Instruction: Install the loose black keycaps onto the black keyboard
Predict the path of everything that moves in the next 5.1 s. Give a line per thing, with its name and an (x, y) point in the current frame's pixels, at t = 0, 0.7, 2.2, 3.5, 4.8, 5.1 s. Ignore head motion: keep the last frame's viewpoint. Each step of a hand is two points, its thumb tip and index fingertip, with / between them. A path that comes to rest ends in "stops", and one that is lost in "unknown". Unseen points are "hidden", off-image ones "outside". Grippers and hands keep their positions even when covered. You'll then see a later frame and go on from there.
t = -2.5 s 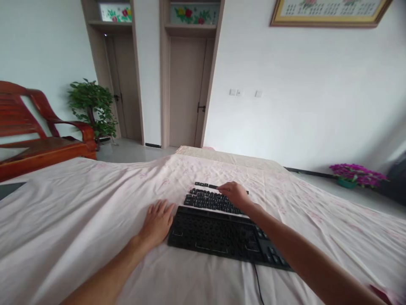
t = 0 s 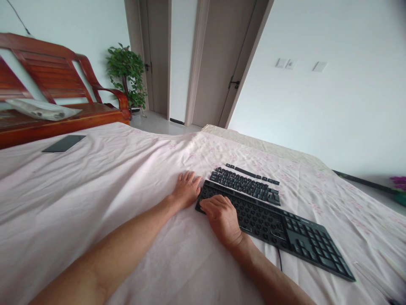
small black keycap: (228, 165) (228, 165) (228, 165) (223, 192) (208, 210) (207, 209)
right hand: (203, 208)/(200, 209) (202, 211)/(199, 211) (231, 165)/(227, 166) (229, 196)/(229, 190) (212, 212)/(207, 212) (212, 210)/(206, 212)

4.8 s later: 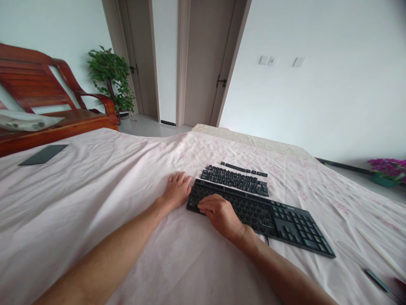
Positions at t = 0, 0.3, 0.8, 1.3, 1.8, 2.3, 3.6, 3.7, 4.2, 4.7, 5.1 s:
small black keycap: (223, 164) (223, 164) (223, 164) (223, 164) (223, 164) (223, 164) (223, 164) (223, 164) (222, 162) (215, 160) (208, 172)
right hand: (202, 209)/(197, 210) (201, 207)/(196, 210) (203, 207)/(197, 208) (203, 208)/(195, 209) (203, 208)/(193, 210) (204, 212)/(195, 213) (225, 162)/(222, 162) (224, 162)/(221, 162) (224, 163)/(222, 163) (216, 162)/(213, 159) (213, 174)/(208, 170)

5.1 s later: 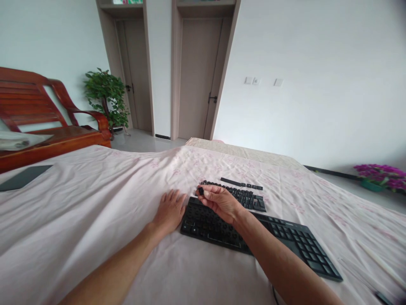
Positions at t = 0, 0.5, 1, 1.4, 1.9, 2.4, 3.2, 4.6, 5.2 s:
small black keycap: (201, 191) (203, 203) (204, 215) (203, 229) (201, 231) (201, 232) stops
long black spacebar keycap: (231, 181) (231, 181) (231, 181) (231, 181) (231, 181) (231, 181) (231, 181) (233, 182) (221, 185)
left hand: (183, 205)/(187, 195) (183, 205)/(187, 196) (183, 206)/(186, 196) (182, 206)/(186, 196) (182, 206)/(186, 196) (183, 206)/(186, 197) (182, 206)/(187, 197) (182, 206)/(187, 198) (186, 196)/(188, 183)
right hand: (206, 193)/(201, 188) (208, 205)/(206, 200) (206, 219)/(206, 214) (207, 230)/(203, 228) (205, 232)/(199, 235) (205, 232)/(199, 237) (211, 238)/(195, 235) (241, 183)/(238, 182) (229, 191)/(225, 190)

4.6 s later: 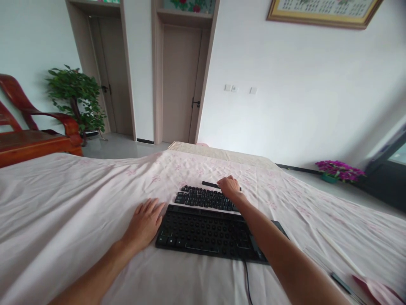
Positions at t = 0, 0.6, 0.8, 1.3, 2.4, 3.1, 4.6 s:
long black spacebar keycap: (213, 185) (199, 190) (198, 207) (210, 220) (207, 251) (207, 254) (206, 255)
left hand: (160, 215)/(165, 205) (162, 204)/(164, 190) (179, 209)/(183, 197) (193, 210)/(191, 207) (189, 245)/(191, 237) (189, 251)/(193, 245) (188, 251)/(192, 245)
right hand: (220, 185)/(218, 184) (206, 195)/(202, 194) (210, 215)/(205, 214) (222, 222)/(216, 220) (223, 245)/(216, 241) (221, 251)/(215, 252) (223, 252)/(215, 257)

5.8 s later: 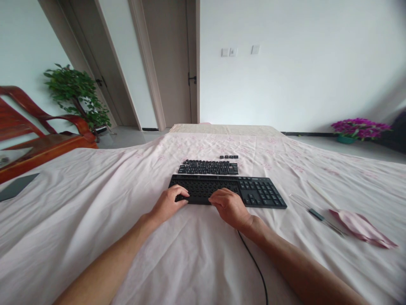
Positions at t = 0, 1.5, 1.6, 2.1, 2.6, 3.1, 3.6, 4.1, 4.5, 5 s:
left hand: (186, 201)/(189, 198) (187, 199)/(189, 198) (187, 199)/(189, 197) (189, 197)/(190, 197) (189, 197)/(190, 197) (188, 199)/(191, 198) (187, 200)/(192, 199) (187, 203)/(193, 200) (187, 204)/(193, 202) (175, 189)/(181, 179)
right hand: (214, 200)/(209, 206) (213, 199)/(208, 202) (213, 199)/(209, 201) (213, 197)/(208, 199) (213, 197)/(208, 199) (214, 199)/(209, 204) (215, 199)/(207, 204) (221, 201)/(207, 203) (219, 204)/(208, 206) (238, 183)/(224, 179)

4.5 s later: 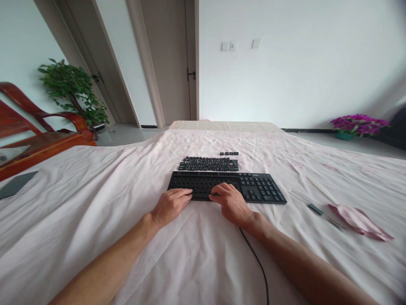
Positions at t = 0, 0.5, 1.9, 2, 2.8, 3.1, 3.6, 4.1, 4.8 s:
small black keycap: (221, 153) (221, 153) (222, 152) (222, 153) (214, 149) (209, 151) (215, 174) (220, 192) (218, 193)
left hand: (188, 200)/(194, 197) (176, 185)/(182, 175) (159, 168)/(161, 164) (160, 168)/(162, 165) (161, 168)/(164, 166) (161, 169)/(164, 166) (167, 169)/(169, 167) (175, 173)/(175, 172) (174, 174)/(175, 171)
right hand: (220, 199)/(209, 201) (238, 179)/(224, 175) (224, 152)/(222, 152) (224, 153)/(222, 153) (217, 151)/(214, 150) (211, 152)/(208, 151) (217, 178)/(214, 174) (222, 195)/(217, 193) (221, 193)/(219, 201)

